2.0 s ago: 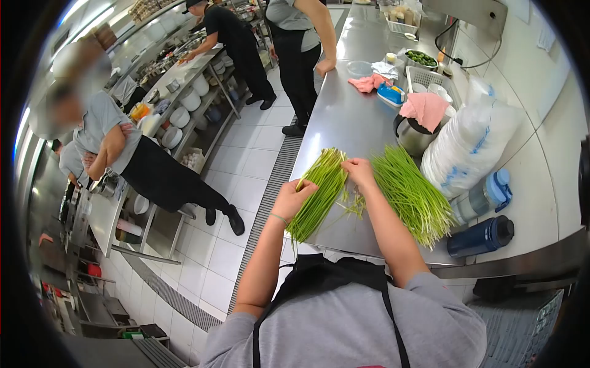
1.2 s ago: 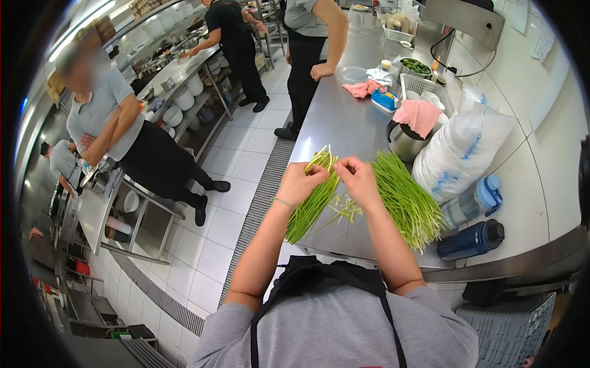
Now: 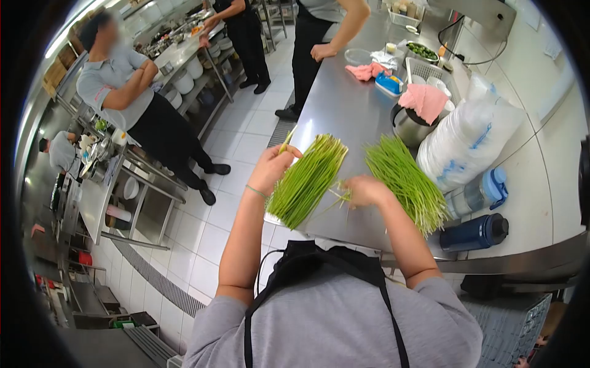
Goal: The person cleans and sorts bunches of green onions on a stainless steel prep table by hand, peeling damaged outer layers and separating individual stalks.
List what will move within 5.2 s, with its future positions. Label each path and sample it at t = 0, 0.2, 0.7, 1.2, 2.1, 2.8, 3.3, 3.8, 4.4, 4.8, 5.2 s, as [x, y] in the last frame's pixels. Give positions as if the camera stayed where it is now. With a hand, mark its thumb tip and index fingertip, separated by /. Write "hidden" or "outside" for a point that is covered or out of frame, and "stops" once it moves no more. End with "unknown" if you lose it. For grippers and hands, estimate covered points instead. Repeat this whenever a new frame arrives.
small bunch of green onion stalks: [279, 166] [277, 167] [281, 174] [307, 169] [298, 163] [295, 159] [292, 165] [307, 177] [308, 179] [304, 174] [306, 170]
left hand: [293, 151]/[298, 155] [288, 154]/[294, 162] [300, 157]/[305, 159] [335, 163]/[328, 159] [316, 145]/[317, 149] [317, 141]/[315, 144] [310, 146]/[311, 149] [323, 153]/[326, 161] [327, 159]/[328, 167] [321, 159]/[319, 161] [328, 154]/[327, 154]
right hand: [347, 194]/[350, 187] [352, 174]/[354, 172] [346, 150]/[349, 148] [342, 133]/[348, 132] [329, 134]/[327, 137] [324, 130]/[324, 137] [353, 132]/[353, 136] [353, 137]/[352, 142] [348, 158]/[348, 150] [337, 162]/[341, 163] [335, 150]/[334, 154]

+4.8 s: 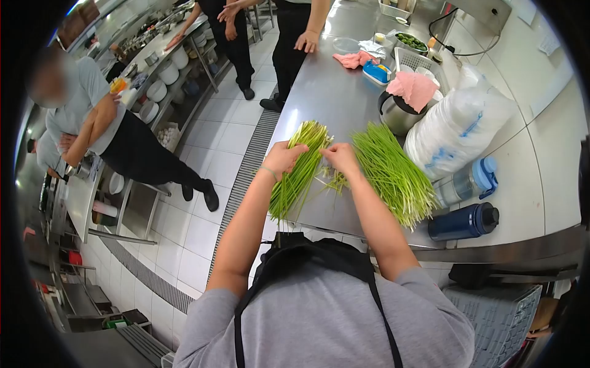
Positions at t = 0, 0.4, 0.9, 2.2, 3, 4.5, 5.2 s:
small bunch of green onion stalks: [289, 161] [291, 157] [288, 148] [290, 151] [287, 146] [283, 144] [281, 140]
left hand: [307, 145]/[305, 148] [313, 141]/[313, 141] [310, 137]/[308, 140] [311, 134]/[309, 135] [309, 136]/[307, 139] [305, 134]/[303, 136] [305, 127]/[302, 132]
right hand: [323, 150]/[327, 151] [321, 136]/[320, 140] [350, 107]/[352, 108] [331, 123]/[334, 127] [343, 110]/[342, 109] [332, 130]/[333, 131] [336, 123]/[335, 122]

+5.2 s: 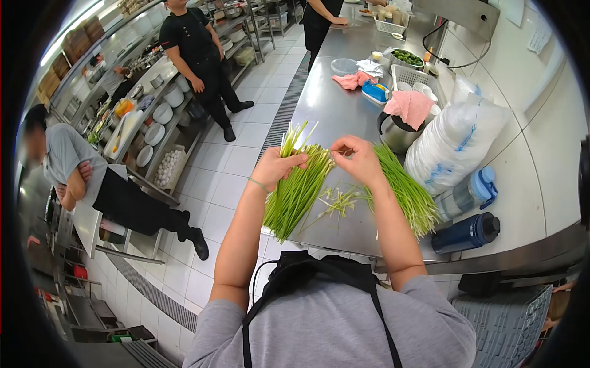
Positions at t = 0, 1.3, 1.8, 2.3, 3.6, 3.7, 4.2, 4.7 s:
small bunch of green onion stalks: [284, 166] [291, 176] [287, 175] [287, 169] [346, 170] [343, 169] [338, 169] [361, 151]
left hand: [306, 153]/[304, 157] [311, 166]/[314, 172] [306, 164]/[308, 171] [304, 156]/[307, 164] [253, 186]/[254, 195] [258, 181]/[258, 192] [306, 173]/[304, 170] [307, 191]/[307, 191]
right hand: [335, 148]/[334, 146] [323, 139]/[321, 136] [346, 131]/[344, 132] [339, 118]/[330, 111] [388, 154]/[390, 153] [386, 152]/[388, 152] [376, 153]/[378, 151] [393, 145]/[395, 145]

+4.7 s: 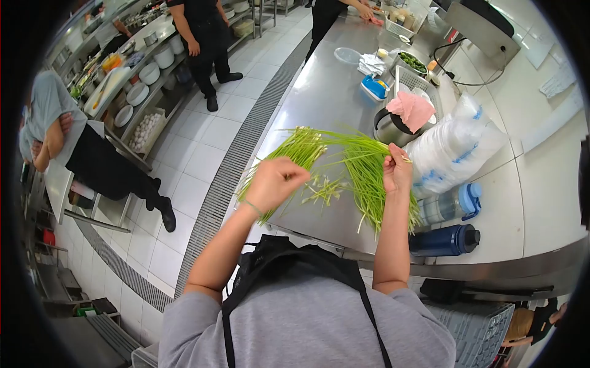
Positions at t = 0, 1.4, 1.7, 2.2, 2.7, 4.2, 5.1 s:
small bunch of green onion stalks: [360, 143] [351, 146] [354, 149] [360, 132] [357, 121] [392, 184] hidden
left hand: [304, 175]/[304, 175] [319, 141]/[317, 136] [333, 149]/[330, 145] [328, 174]/[327, 172] [332, 162]/[329, 151] [336, 185]/[332, 171] [318, 190]/[315, 186]
right hand: [393, 143]/[394, 144] [391, 143]/[391, 144] [380, 144]/[380, 144] [401, 141]/[401, 142] [399, 142]/[396, 141] [414, 196]/[424, 193] [360, 175]/[362, 174]

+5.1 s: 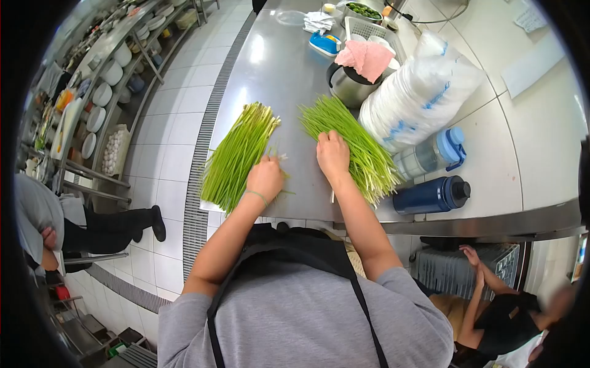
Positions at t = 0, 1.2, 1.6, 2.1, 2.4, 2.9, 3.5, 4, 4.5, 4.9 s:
left hand: [278, 167]/[275, 164] [270, 171]/[269, 163] [279, 150]/[279, 146] [282, 135]/[284, 131] [297, 141]/[297, 141] [268, 116]/[270, 119] [261, 176]/[257, 177] [265, 180]/[262, 179] [255, 176]/[252, 171] [246, 169]/[242, 161]
right hand: [322, 140]/[324, 139] [309, 135]/[313, 132] [310, 129]/[313, 130] [310, 132]/[310, 131] [308, 137]/[310, 137] [332, 138]/[333, 140] [313, 138]/[311, 139] [309, 132]/[310, 131] [282, 138]/[279, 133] [274, 122]/[269, 119]

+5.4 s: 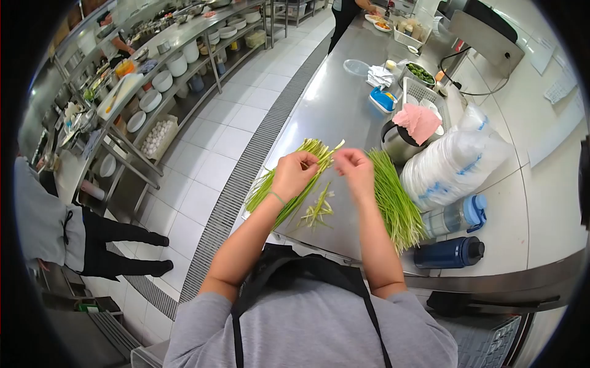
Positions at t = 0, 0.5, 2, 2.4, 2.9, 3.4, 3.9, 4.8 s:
single green onion stalk: [316, 164] [317, 170] [334, 183] [399, 192] [396, 194] hidden hidden hidden
left hand: [317, 164]/[315, 161] [316, 162]/[314, 154] [310, 189]/[310, 193] [286, 178]/[286, 180] [295, 185]/[291, 188] [294, 185]/[290, 185] [295, 185]/[292, 185] [307, 190]/[305, 187]
right hand: [337, 153]/[337, 152] [328, 162]/[328, 166] [361, 181]/[360, 179] [426, 207]/[428, 206] [420, 208]/[422, 208] [311, 195]/[308, 190] [327, 158]/[328, 164] [318, 169]/[323, 172]

